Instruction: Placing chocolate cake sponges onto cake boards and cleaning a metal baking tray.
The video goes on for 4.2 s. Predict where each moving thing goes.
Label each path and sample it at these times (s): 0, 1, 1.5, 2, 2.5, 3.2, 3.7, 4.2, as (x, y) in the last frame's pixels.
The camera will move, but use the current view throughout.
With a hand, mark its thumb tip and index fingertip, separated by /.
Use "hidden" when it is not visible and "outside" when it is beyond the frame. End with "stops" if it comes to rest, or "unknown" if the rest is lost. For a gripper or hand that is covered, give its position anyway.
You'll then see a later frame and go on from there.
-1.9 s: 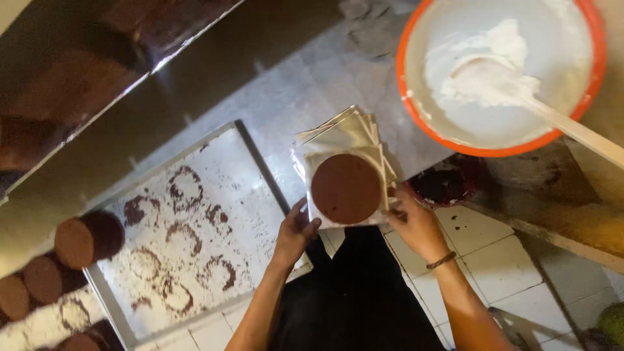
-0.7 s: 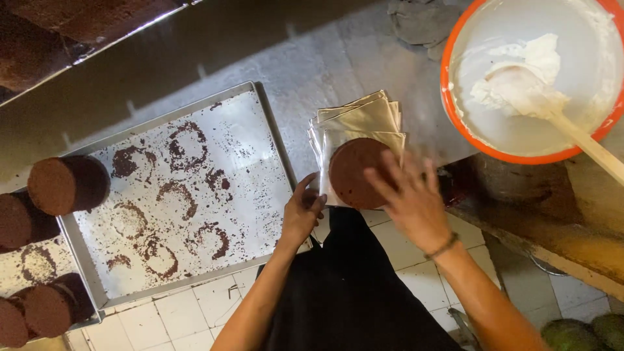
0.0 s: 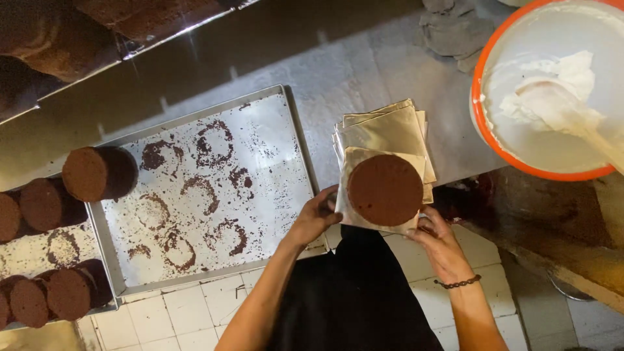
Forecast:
round chocolate sponge cake: (385, 190) (192, 246) (63, 311) outside outside outside hidden hidden
round chocolate sponge cake: (97, 174) (97, 174) (97, 174) (97, 174) (97, 174) (97, 174) (134, 176) (176, 191)
square gold cake board: (381, 191) (188, 231) (61, 291) outside outside outside hidden hidden
left hand: (341, 218)/(340, 187) (171, 233)/(203, 216) (94, 277)/(133, 253) (19, 303)/(48, 270) outside (67, 182)/(88, 170) (125, 141)/(146, 142) (123, 137)/(157, 130)
right hand: (416, 229)/(417, 206) (281, 233)/(281, 206) (61, 253)/(97, 234) (80, 205)/(120, 190) (304, 149)/(307, 149) (188, 203)/(204, 194) (173, 173)/(184, 162) (221, 196)/(234, 173)

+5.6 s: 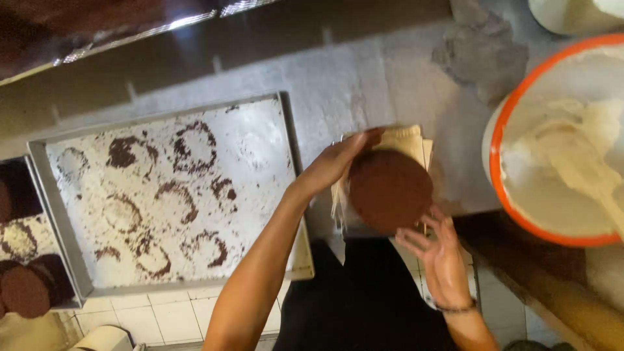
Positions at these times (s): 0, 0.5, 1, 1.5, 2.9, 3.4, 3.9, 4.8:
round chocolate sponge cake: (390, 190) (386, 186) (384, 189) (384, 190) (359, 186) (370, 233) (323, 250) outside
square gold cake board: (382, 177) (382, 177) (382, 177) (382, 177) (361, 196) (360, 219) (324, 226) outside
left hand: (360, 137)/(373, 132) (370, 131)/(382, 121) (364, 127)/(379, 123) (355, 129)/(372, 121) (324, 231)/(315, 209) (298, 255)/(300, 220) (262, 273)/(277, 241) (209, 221)/(186, 175)
right hand: (449, 218)/(433, 206) (448, 204)/(427, 193) (393, 234)/(379, 176) (408, 215)/(375, 178) (410, 216)/(410, 194) (397, 254)/(386, 227) (364, 270)/(362, 233) (339, 132)/(333, 87)

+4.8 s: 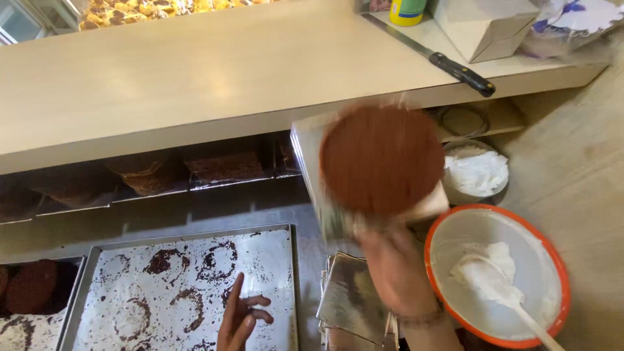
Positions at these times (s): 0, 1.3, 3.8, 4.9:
round chocolate sponge cake: (381, 159) (358, 78) hidden hidden
square gold cake board: (366, 171) (344, 92) hidden hidden
metal baking tray: (185, 297) (185, 297) outside outside
left hand: (251, 312)/(240, 279) outside outside outside/(316, 347)
right hand: (349, 240)/(346, 221) (366, 230)/(379, 236) outside outside

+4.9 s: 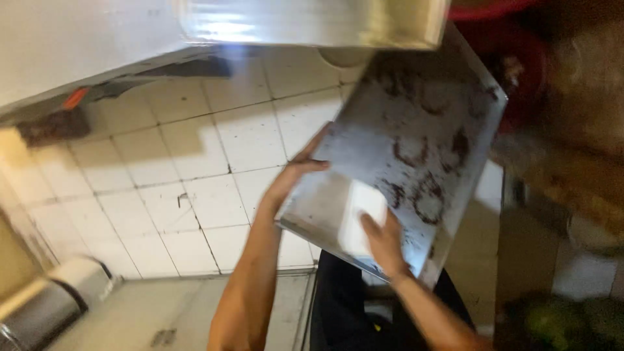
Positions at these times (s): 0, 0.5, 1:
metal baking tray: (405, 156) (390, 185) (398, 199)
white plastic scraper: (362, 218) (492, 123) (454, 127)
left hand: (330, 165)/(330, 134) (329, 208)/(330, 152) (327, 225)/(320, 182)
right hand: (362, 216)/(364, 208) (487, 134)/(497, 135) (465, 143)/(467, 153)

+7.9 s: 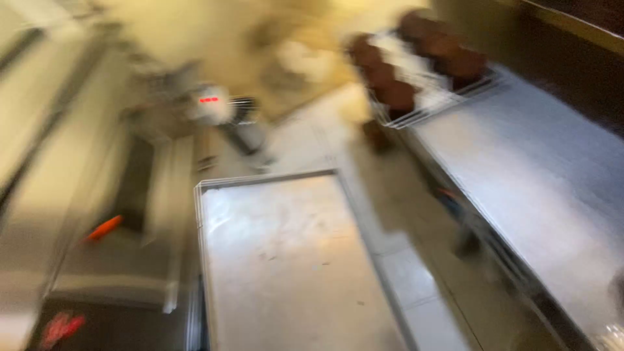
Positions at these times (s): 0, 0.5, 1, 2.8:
grey cleaning cloth: hidden (172, 254) (233, 219) (176, 272)

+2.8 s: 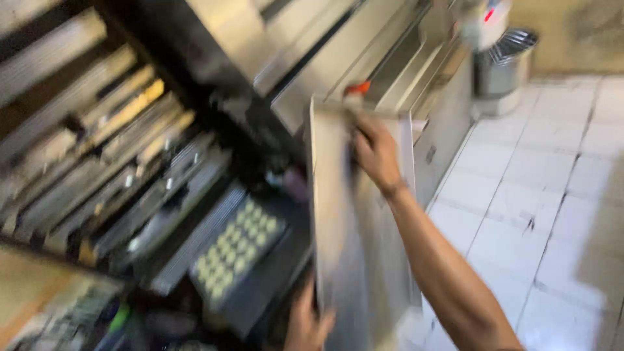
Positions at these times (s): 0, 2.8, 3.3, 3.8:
metal baking tray: (363, 234) hidden (311, 200) (295, 193)
grey cleaning cloth: (353, 127) (444, 252) (418, 283) (411, 297)
right hand: (361, 140)/(357, 127) (438, 217)/(438, 218) (417, 264)/(411, 251) (416, 285)/(416, 283)

